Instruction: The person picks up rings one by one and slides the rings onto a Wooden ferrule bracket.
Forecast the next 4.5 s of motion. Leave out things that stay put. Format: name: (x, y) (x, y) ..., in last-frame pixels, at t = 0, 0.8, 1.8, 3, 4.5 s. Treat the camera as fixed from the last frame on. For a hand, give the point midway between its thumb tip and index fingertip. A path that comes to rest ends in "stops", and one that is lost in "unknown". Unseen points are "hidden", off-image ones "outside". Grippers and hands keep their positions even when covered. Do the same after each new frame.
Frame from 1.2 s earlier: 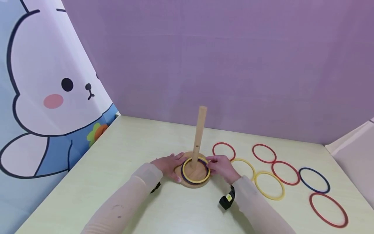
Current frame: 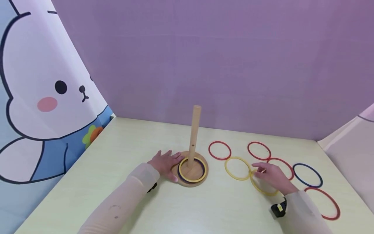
red plastic ring: (321, 204) (321, 204) (314, 213) (273, 205) hidden
right hand: (251, 171) (302, 192) (301, 199) (278, 196) unknown

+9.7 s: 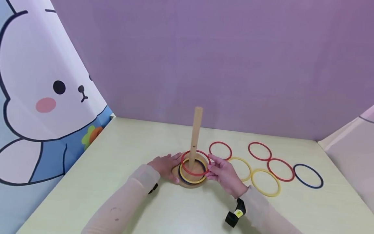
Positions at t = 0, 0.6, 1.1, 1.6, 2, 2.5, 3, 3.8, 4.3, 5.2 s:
red plastic ring: (196, 162) (195, 167) (194, 169) (195, 169) (194, 168) (193, 167) (196, 171) stops
right hand: (207, 162) (206, 166) (205, 167) (205, 166) (203, 166) (200, 165) (203, 169) (251, 168) (258, 171) (254, 174)

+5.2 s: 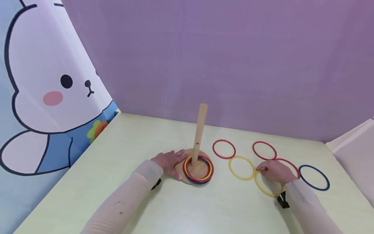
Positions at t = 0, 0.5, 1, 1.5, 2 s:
yellow plastic ring: (269, 183) (270, 184) (269, 186) (261, 189) hidden

